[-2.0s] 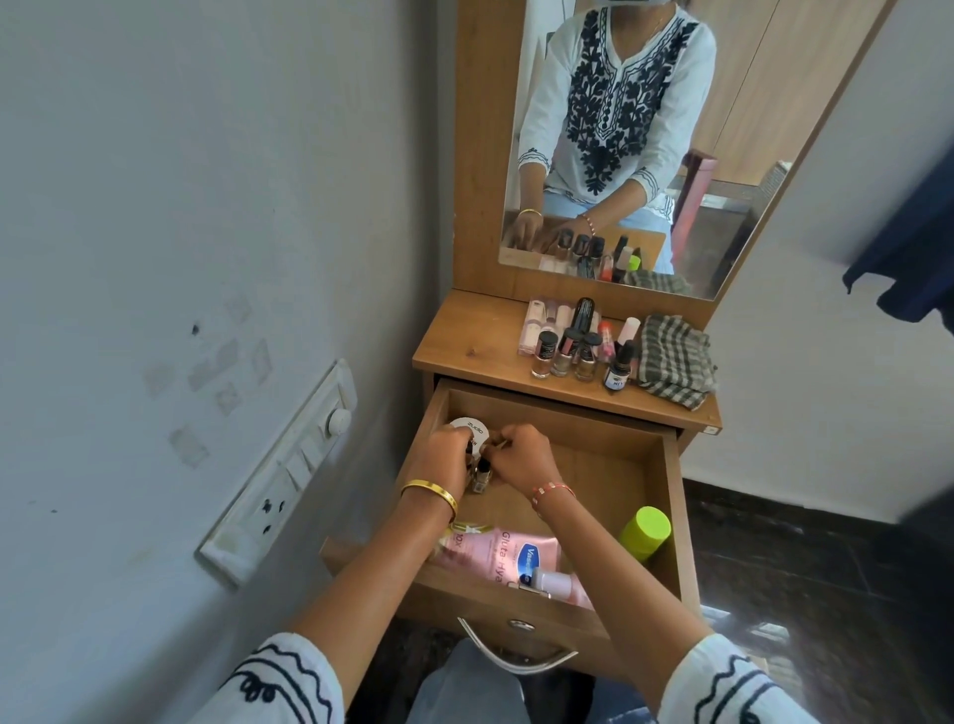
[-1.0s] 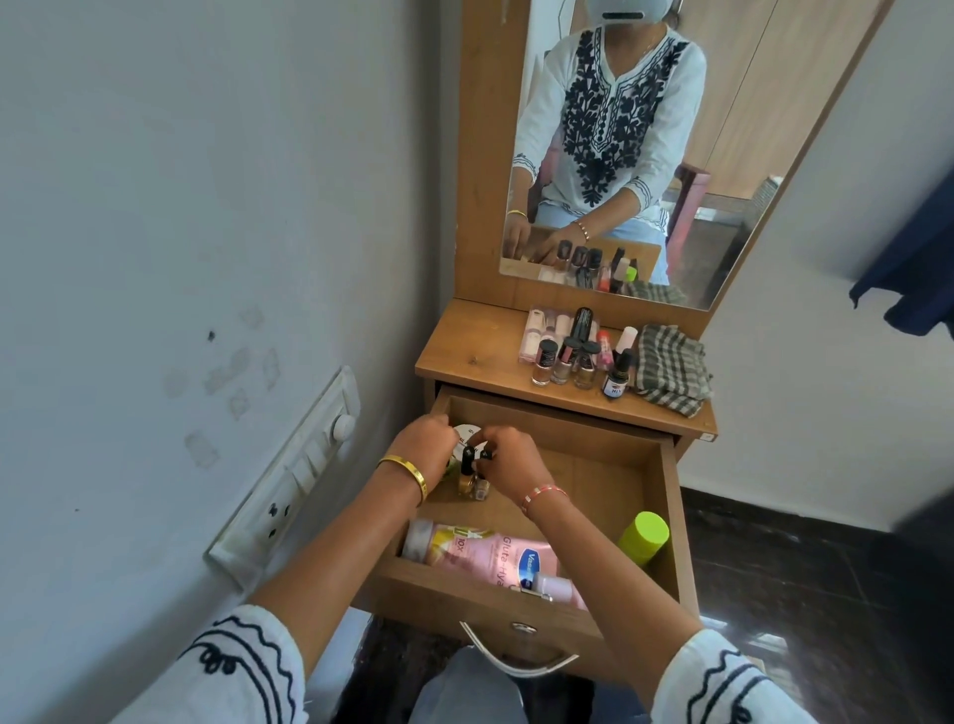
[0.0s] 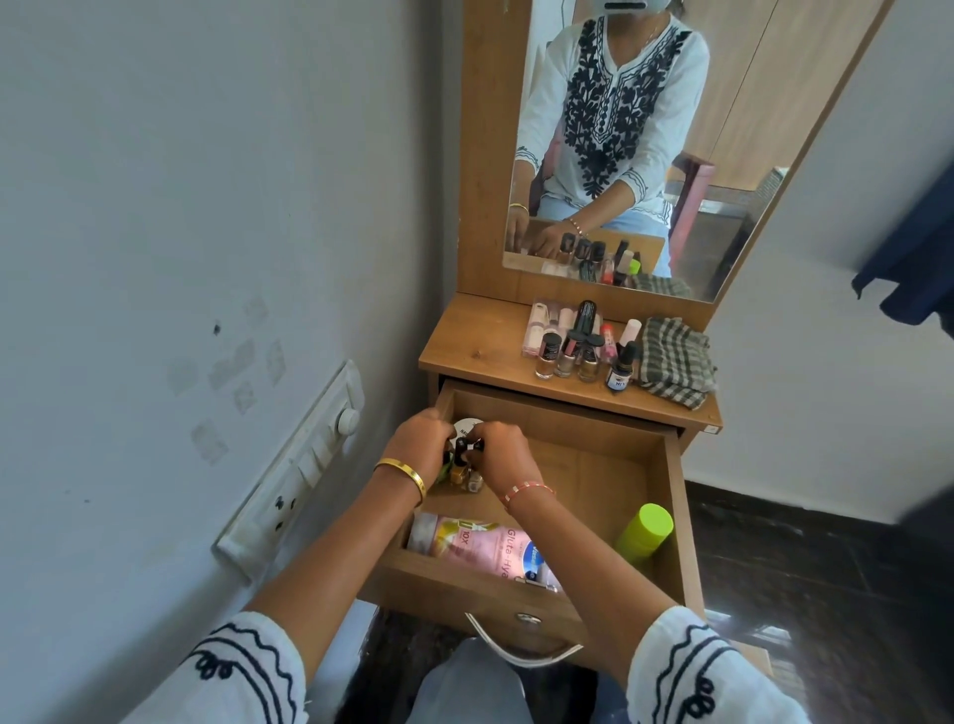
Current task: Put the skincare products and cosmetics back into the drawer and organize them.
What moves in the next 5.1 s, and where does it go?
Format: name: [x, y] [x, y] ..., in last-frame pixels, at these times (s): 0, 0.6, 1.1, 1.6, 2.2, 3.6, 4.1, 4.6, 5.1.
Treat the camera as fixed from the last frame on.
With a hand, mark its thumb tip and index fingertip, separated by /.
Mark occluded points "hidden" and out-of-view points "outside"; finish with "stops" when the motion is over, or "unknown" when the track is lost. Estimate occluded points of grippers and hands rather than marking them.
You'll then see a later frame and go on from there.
round pinkish nail polish with black cap: [547, 355] [547, 355] [547, 355] [550, 351] [533, 344] [435, 482] [443, 478] hidden hidden
mauve nail polish with black cap: [568, 355] [568, 355] [568, 355] [569, 353] [559, 335] [451, 481] [459, 471] hidden hidden
left hand: [438, 436]/[446, 431] [480, 393]/[489, 389] [528, 352]/[533, 346] [548, 350]/[553, 324] [532, 343]/[534, 319] [425, 471]/[429, 457] [441, 446]/[453, 430] [551, 367]/[562, 363] [602, 353]/[595, 326]
right hand: [473, 449]/[467, 441] [518, 403]/[513, 401] [588, 324]/[569, 314] [577, 333]/[561, 313] [565, 327]/[565, 315] [465, 478]/[454, 462] [476, 462]/[471, 460] [611, 340]/[603, 340] [665, 311]/[656, 309]

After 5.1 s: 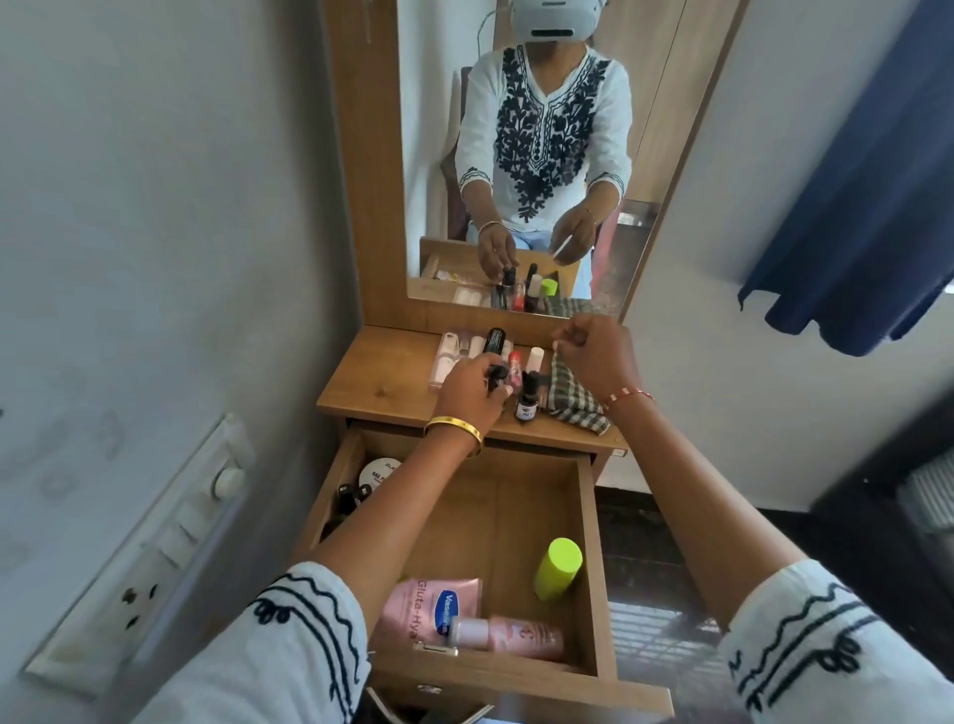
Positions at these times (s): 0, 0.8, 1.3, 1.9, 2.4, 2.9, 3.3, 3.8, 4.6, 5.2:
square clear nail polish with black cap: [496, 381] [489, 392] [490, 393] [466, 373] [378, 484] [391, 532] [389, 543] [385, 545] [385, 549] [385, 552]
dark nail polish with pale pink cap: [534, 364] [534, 364] [535, 364] [526, 335] [419, 467] [413, 528] [400, 537] [394, 538] stops
left hand: [505, 384]/[498, 356] [494, 391]/[492, 366] [496, 393]/[494, 366] [473, 373]/[466, 344] [383, 489]/[382, 457] [387, 533]/[397, 502] [372, 529]/[387, 507] [373, 526]/[379, 503] [373, 527]/[379, 506] [373, 534]/[391, 493]
right hand: [562, 339]/[555, 337] [555, 374]/[552, 376] [541, 357]/[537, 350] [538, 325]/[542, 313] [431, 456]/[431, 443] [417, 520]/[419, 506] [412, 532]/[404, 519] [401, 533]/[396, 522] [399, 538]/[395, 527] [394, 537]/[394, 526]

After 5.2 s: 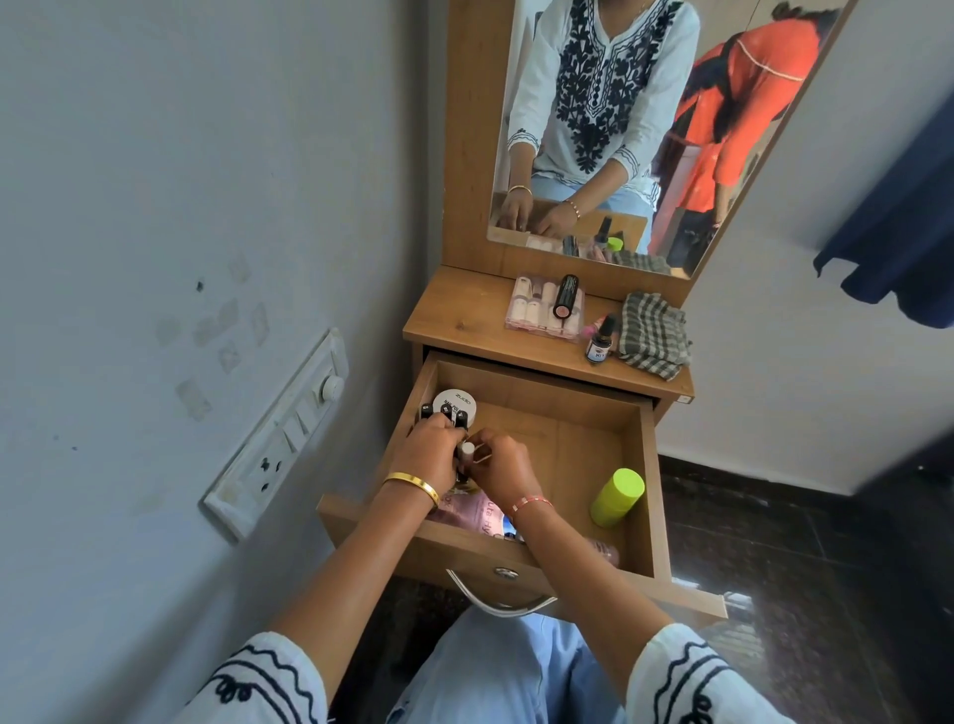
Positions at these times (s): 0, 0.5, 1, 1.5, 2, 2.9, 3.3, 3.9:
dark serum dropper bottle: [599, 340] [599, 340] [599, 340] [599, 340] [605, 333] [563, 417] [576, 453] [577, 484]
left hand: [450, 449]/[465, 416] [458, 443]/[464, 418] [450, 425]/[464, 406] [568, 337]/[577, 317] [612, 330]/[602, 320] [559, 400]/[549, 387] [544, 418]/[546, 416] [545, 439]/[551, 441]
right hand: [468, 453]/[466, 445] [470, 456]/[468, 448] [491, 448]/[491, 433] [632, 314]/[626, 307] [649, 321]/[640, 314] [575, 406]/[557, 380] [586, 442]/[584, 433] [580, 470]/[580, 460]

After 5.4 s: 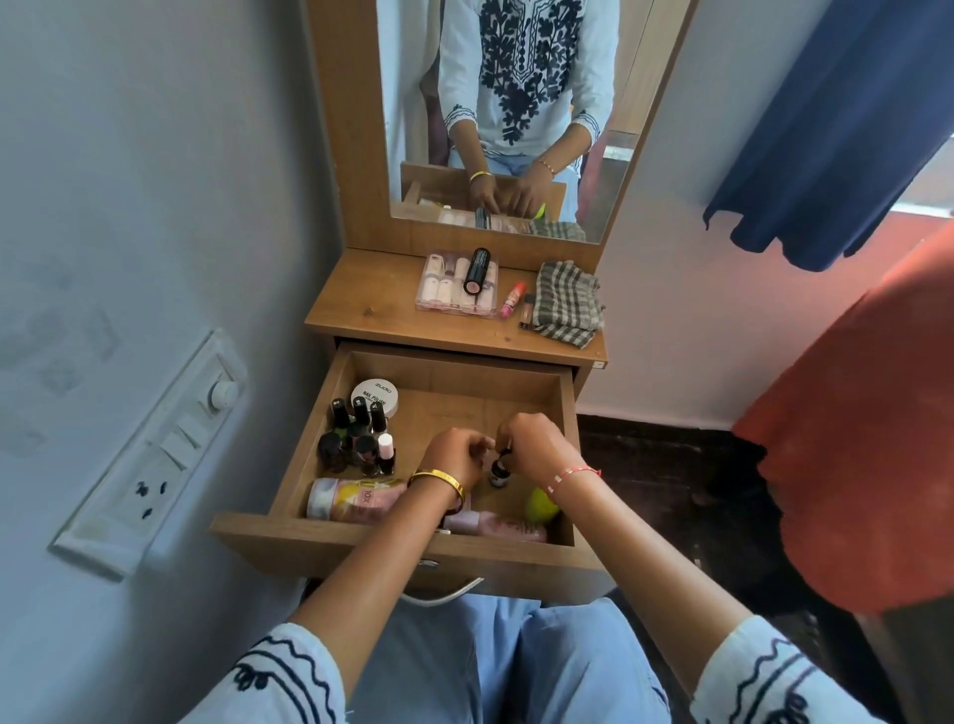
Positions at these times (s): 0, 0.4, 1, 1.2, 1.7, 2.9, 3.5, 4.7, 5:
dark serum dropper bottle: [499, 469] [520, 479] [511, 483] stops
clear case of pale pink lipsticks: [458, 285] [458, 285] [458, 285] [458, 285] [458, 285] [454, 285] [440, 306] [463, 408] [468, 415]
black lipstick tube: [475, 272] [475, 272] [475, 272] [475, 272] [475, 272] [500, 264] [495, 271] stops
left hand: [467, 453]/[490, 447] [477, 452]/[490, 446] [478, 450]/[490, 446] [472, 423]/[486, 417] [408, 286]/[419, 283] [439, 302]/[410, 298] [426, 325]/[398, 321] [431, 406]/[417, 410] [433, 412]/[425, 407]
right hand: [506, 454]/[501, 443] [527, 458]/[522, 447] [503, 451]/[516, 443] [504, 410]/[516, 405] [497, 285]/[505, 299] [501, 280]/[514, 287] [466, 307]/[482, 314] [486, 414]/[494, 413] [494, 437]/[495, 432]

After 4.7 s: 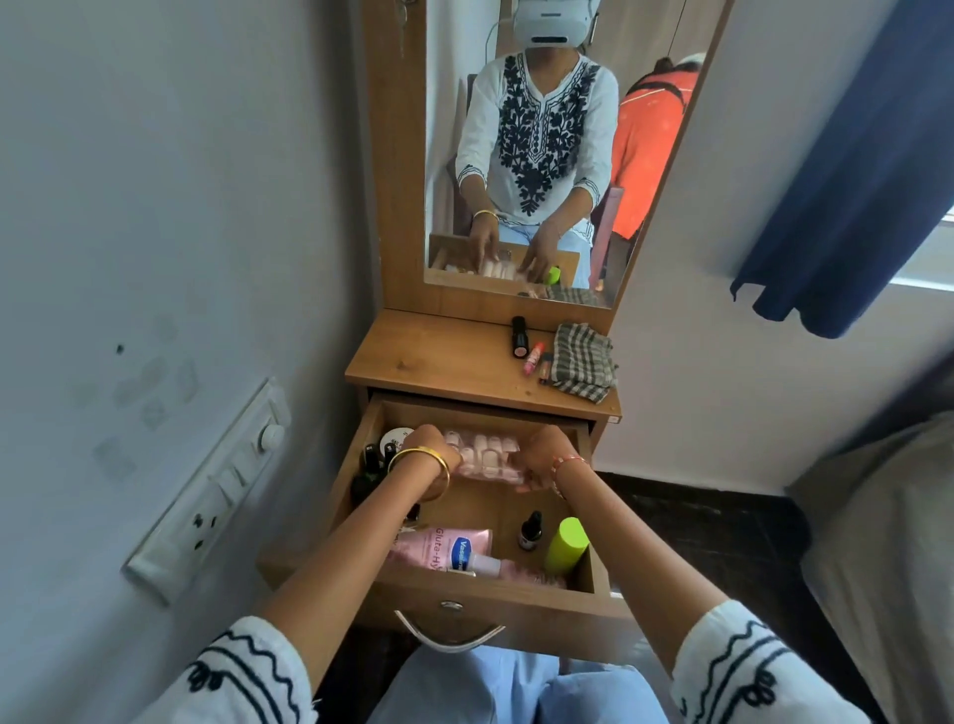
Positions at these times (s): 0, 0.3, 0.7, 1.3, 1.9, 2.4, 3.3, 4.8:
pink lip balm with coral cap: [534, 357] [534, 357] [534, 357] [534, 357] [534, 357] [534, 357] [525, 357] [517, 411]
small nude lip gloss with black cap: [546, 367] [546, 367] [546, 367] [546, 367] [546, 367] [546, 367] [541, 372] [564, 417]
left hand: [457, 454]/[443, 458] [458, 460]/[450, 456] [460, 477]/[451, 480] [460, 485]/[453, 492] [465, 443]/[459, 442] [500, 373]/[507, 359] [527, 369]/[527, 369] [502, 415]/[509, 398]
right hand: [507, 463]/[515, 462] [515, 486]/[515, 482] [504, 486]/[505, 490] [498, 481]/[489, 489] [507, 436]/[502, 444] [564, 357]/[567, 369] [537, 370]/[550, 381] [582, 413]/[586, 408]

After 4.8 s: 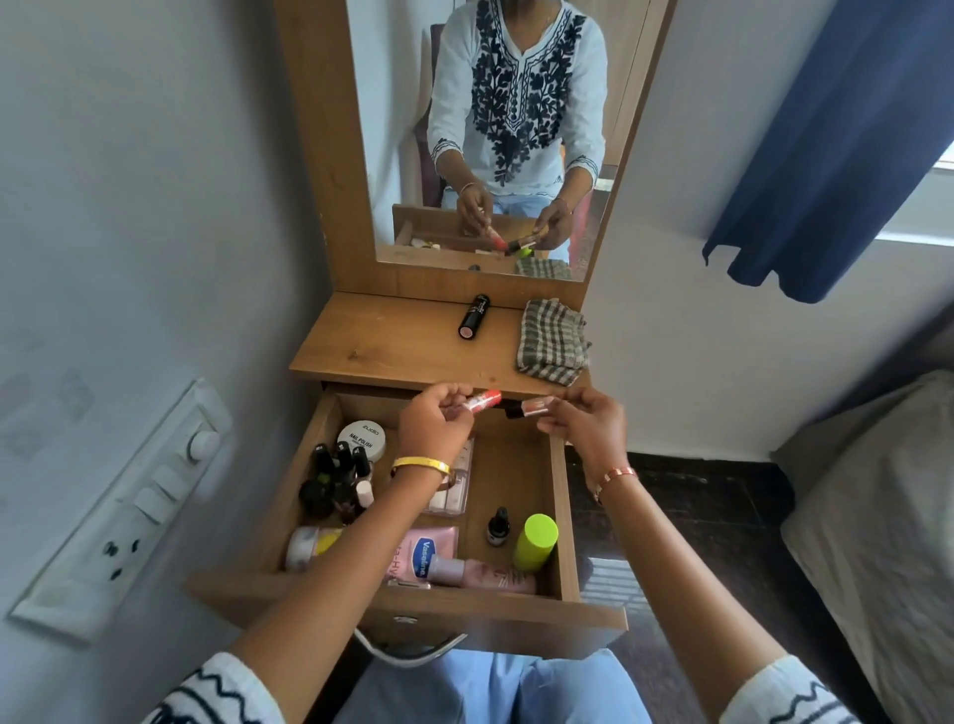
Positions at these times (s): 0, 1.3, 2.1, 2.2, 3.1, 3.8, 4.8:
pink lip balm with coral cap: [475, 403] [473, 464] [486, 448] [491, 440] [532, 450] stops
small nude lip gloss with black cap: [529, 406] [523, 436] hidden hidden [527, 443] stops
left hand: [460, 408]/[469, 388] [467, 459]/[462, 425] [461, 450]/[468, 435] [461, 460]/[475, 447] [452, 463]/[472, 457] [454, 469]/[474, 466] [426, 355]/[439, 345]
right hand: [548, 400]/[553, 396] [526, 432]/[514, 428] [485, 453]/[490, 426] [490, 443]/[496, 412] [537, 439]/[533, 439] [546, 436]/[541, 427] [495, 330]/[490, 319]

